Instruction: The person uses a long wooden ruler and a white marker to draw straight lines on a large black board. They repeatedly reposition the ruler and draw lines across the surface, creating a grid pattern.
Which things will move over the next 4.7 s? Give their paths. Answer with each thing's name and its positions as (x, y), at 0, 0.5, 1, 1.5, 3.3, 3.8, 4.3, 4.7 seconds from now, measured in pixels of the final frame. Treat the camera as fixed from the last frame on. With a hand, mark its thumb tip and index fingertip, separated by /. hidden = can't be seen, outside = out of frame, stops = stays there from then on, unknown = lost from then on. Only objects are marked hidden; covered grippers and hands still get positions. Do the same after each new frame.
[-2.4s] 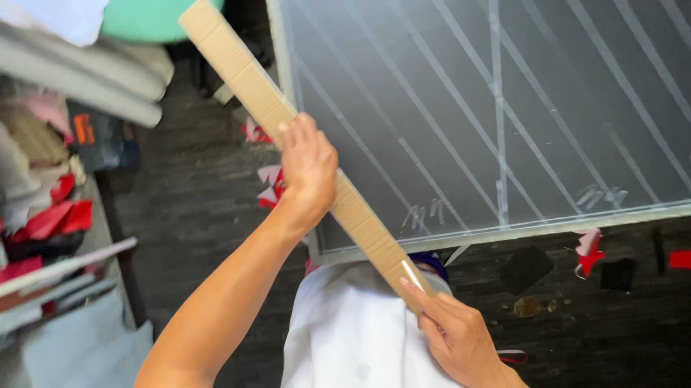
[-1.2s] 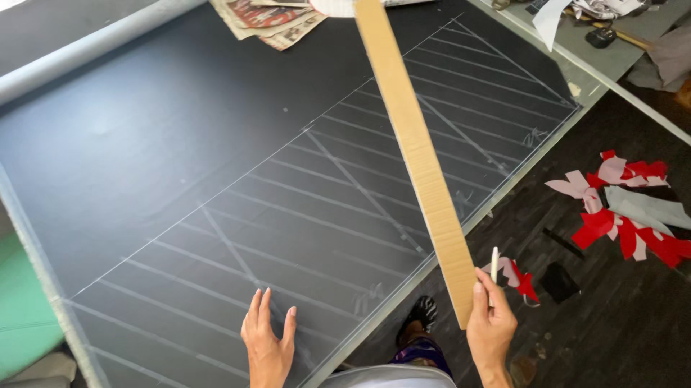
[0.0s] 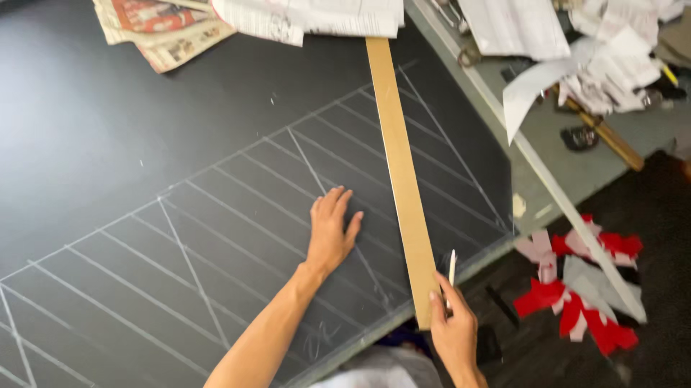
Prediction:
long wooden ruler: (402, 172) (392, 180) (394, 211) (396, 198) (398, 198) (397, 193) (397, 172) (398, 167)
white marker pencil: (451, 273) (442, 264) (439, 284) (441, 273) (437, 269) (437, 268) (438, 274) (436, 274)
left hand: (357, 219)/(346, 195) (389, 177)/(373, 151) (394, 175)/(372, 157) unknown
right hand: (430, 297)/(435, 277) (434, 295)/(433, 271) (427, 315)/(426, 290) (417, 314)/(428, 278) (420, 301)/(424, 270) (412, 310)/(424, 272) stops

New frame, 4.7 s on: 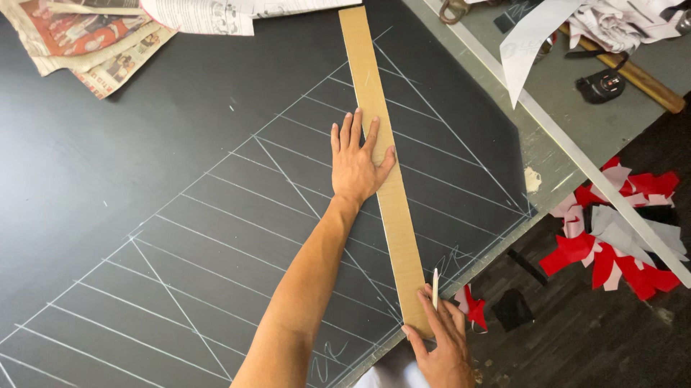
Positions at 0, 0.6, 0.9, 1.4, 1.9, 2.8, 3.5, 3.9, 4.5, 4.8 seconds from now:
long wooden ruler: (384, 167) (384, 162) (387, 162) (384, 160) (384, 155) (391, 172) (383, 168) (392, 159) (391, 175) (400, 159)
white marker pencil: (435, 290) (435, 282) (449, 271) (409, 171) (382, 61) (439, 306) (383, 222) (421, 350) (341, 161) (375, 194)
left hand: (391, 149)/(375, 118) (394, 197)/(371, 112) (389, 203)/(373, 110) (382, 204)/(372, 121) (386, 203)/(374, 127) (389, 204)/(378, 130) (386, 214)/(372, 146) (392, 205)/(384, 138) (422, 190)/(413, 143) (433, 153)/(395, 125)
right hand: (405, 330)/(421, 291) (407, 324)/(423, 287) (431, 300)/(435, 269) (415, 193)/(414, 166) (388, 71)/(384, 59) (433, 297)/(434, 264) (374, 241)/(382, 213) (430, 366)/(419, 340) (346, 150)/(341, 150) (373, 189)/(376, 194)

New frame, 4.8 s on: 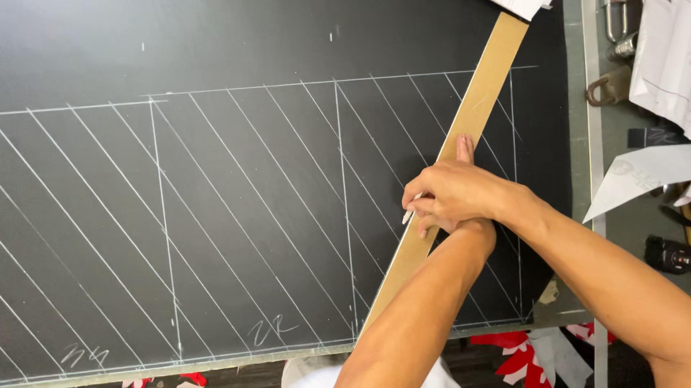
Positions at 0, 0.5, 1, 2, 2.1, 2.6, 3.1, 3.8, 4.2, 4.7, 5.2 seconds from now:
long wooden ruler: (441, 185) (447, 183) (452, 173) (460, 208) (458, 207) (448, 226) (442, 225) (454, 204) (457, 194) (453, 191) (456, 187)
white marker pencil: (411, 209) (451, 151) (483, 85) (449, 298) (437, 302) (438, 317) (432, 314) (430, 303) (451, 291) (451, 266) (494, 163)
left hand: (473, 201)/(460, 154) (414, 232)/(458, 181) (414, 222)/(449, 172) (430, 236)/(484, 160) (429, 241)/(481, 165) (422, 247)/(462, 171) (418, 248)/(459, 169) (420, 237)/(469, 164) (423, 243)/(454, 172) (420, 239)/(454, 168) (423, 238)/(452, 172)
right hand: (415, 205)/(410, 208) (456, 142)/(449, 142) (486, 81)/(483, 74) (416, 313)/(446, 293) (401, 320)/(435, 298) (400, 341)/(433, 316) (395, 342)/(425, 314) (394, 324)/(428, 299) (435, 303)/(451, 288) (449, 278)/(456, 260) (496, 172)/(494, 167)

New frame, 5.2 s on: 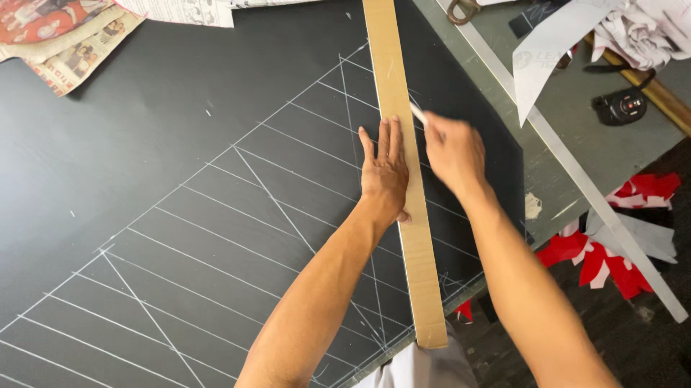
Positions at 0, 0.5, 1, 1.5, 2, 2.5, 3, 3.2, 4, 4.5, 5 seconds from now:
long wooden ruler: (403, 162) (406, 166) (404, 184) (416, 173) (415, 172) (418, 174) (416, 177) (416, 173) (416, 181) (418, 182) (427, 157)
white marker pencil: (422, 116) (449, 301) (451, 307) (458, 297) (455, 298) (455, 300) (457, 300) (462, 301) (439, 170) (464, 323) (482, 291)
left hand: (402, 227)/(391, 149) (399, 226)/(386, 153) (403, 243)/(391, 142) (413, 244)/(405, 147) (412, 246)/(406, 148) (413, 248)/(405, 149) (413, 247)/(401, 150) (412, 245)/(401, 149) (411, 241)/(403, 149) (411, 244)/(405, 150) (439, 228)/(422, 156)
right hand: (428, 124)/(428, 119) (463, 313)/(460, 296) (419, 333)/(445, 297) (423, 324)/(452, 289) (419, 325)/(448, 289) (420, 327)/(448, 291) (422, 328)/(449, 290) (431, 325)/(454, 293) (445, 179)/(439, 164) (472, 341)/(465, 308) (449, 312)/(476, 282)

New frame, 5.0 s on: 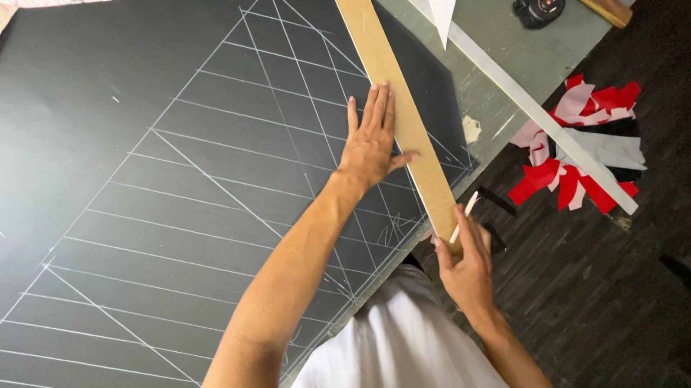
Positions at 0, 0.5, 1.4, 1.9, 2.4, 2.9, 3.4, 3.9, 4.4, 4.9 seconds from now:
long wooden ruler: (393, 92) (415, 129) (407, 137) (406, 132) (418, 147) (416, 150) (414, 142) (424, 160) (302, 101) (337, 182)
white marker pencil: (464, 217) (470, 261) (467, 262) (467, 260) (483, 220) (450, 188) (477, 236) (479, 252) (424, 199) (409, 30)
left hand: (417, 163)/(389, 92) (377, 148)/(399, 105) (360, 157)/(391, 113) (378, 148)/(390, 111) (419, 181)/(388, 134) (415, 181)/(389, 128) (416, 171)/(394, 115) (421, 184)/(389, 127) (322, 161)/(294, 120) (357, 229)/(321, 205)
right hand: (436, 243)/(457, 208) (440, 282)/(465, 249) (438, 287)/(460, 251) (439, 284)/(460, 248) (477, 241)/(478, 218) (456, 196)/(450, 177) (476, 239)/(470, 220) (468, 255)/(470, 243) (419, 211)/(412, 193) (408, 51)/(391, 43)

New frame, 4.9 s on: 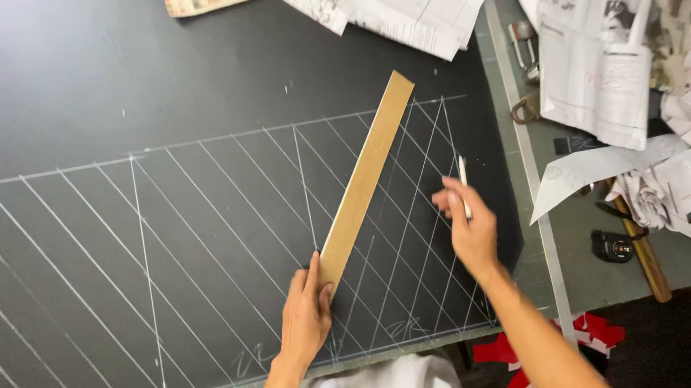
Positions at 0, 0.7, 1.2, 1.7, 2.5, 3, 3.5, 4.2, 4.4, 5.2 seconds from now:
long wooden ruler: (340, 242) (376, 212) (379, 202) (376, 197) (387, 186) (384, 190) (392, 195) (389, 219) (389, 222) (387, 227)
white marker pencil: (464, 188) (451, 65) hidden hidden hidden hidden hidden (450, 45) (451, 45) (457, 45)
left hand: (329, 287)/(316, 250) (365, 282)/(356, 259) (369, 278)/(359, 255) (370, 276)/(360, 255) (376, 284)/(360, 264) (373, 290)/(366, 270) (381, 295)/(377, 270) (407, 250)/(391, 235) (399, 259)/(389, 231) (446, 207)/(408, 182)
right hand: (455, 199)/(447, 184) (432, 80)/(430, 56) unknown

